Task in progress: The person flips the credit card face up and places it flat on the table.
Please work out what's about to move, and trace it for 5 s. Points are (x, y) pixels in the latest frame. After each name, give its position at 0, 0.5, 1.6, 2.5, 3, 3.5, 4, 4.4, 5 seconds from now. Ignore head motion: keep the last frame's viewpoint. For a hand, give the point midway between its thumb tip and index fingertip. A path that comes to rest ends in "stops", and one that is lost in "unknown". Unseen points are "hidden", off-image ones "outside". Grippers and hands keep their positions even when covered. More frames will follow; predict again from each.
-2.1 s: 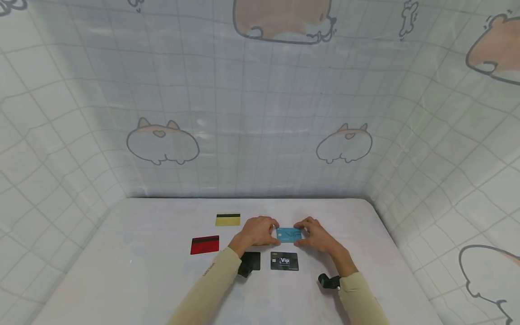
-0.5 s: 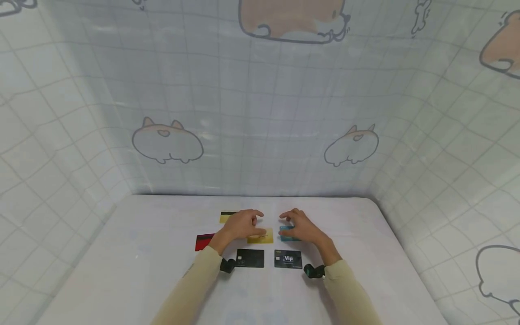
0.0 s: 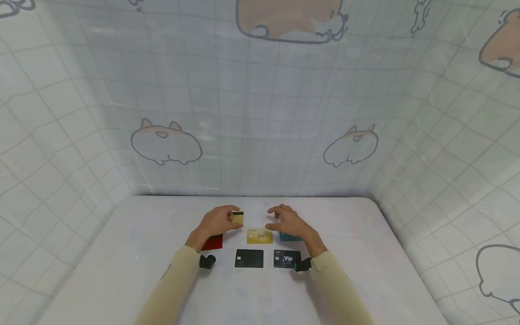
left hand: (233, 220) (216, 218) (213, 221) (214, 222) (213, 225) (214, 224) (214, 223) (215, 223) (217, 219)
right hand: (260, 221) (247, 219) (234, 222) (233, 220) (234, 224) (235, 226) (235, 225) (235, 222) (236, 220)

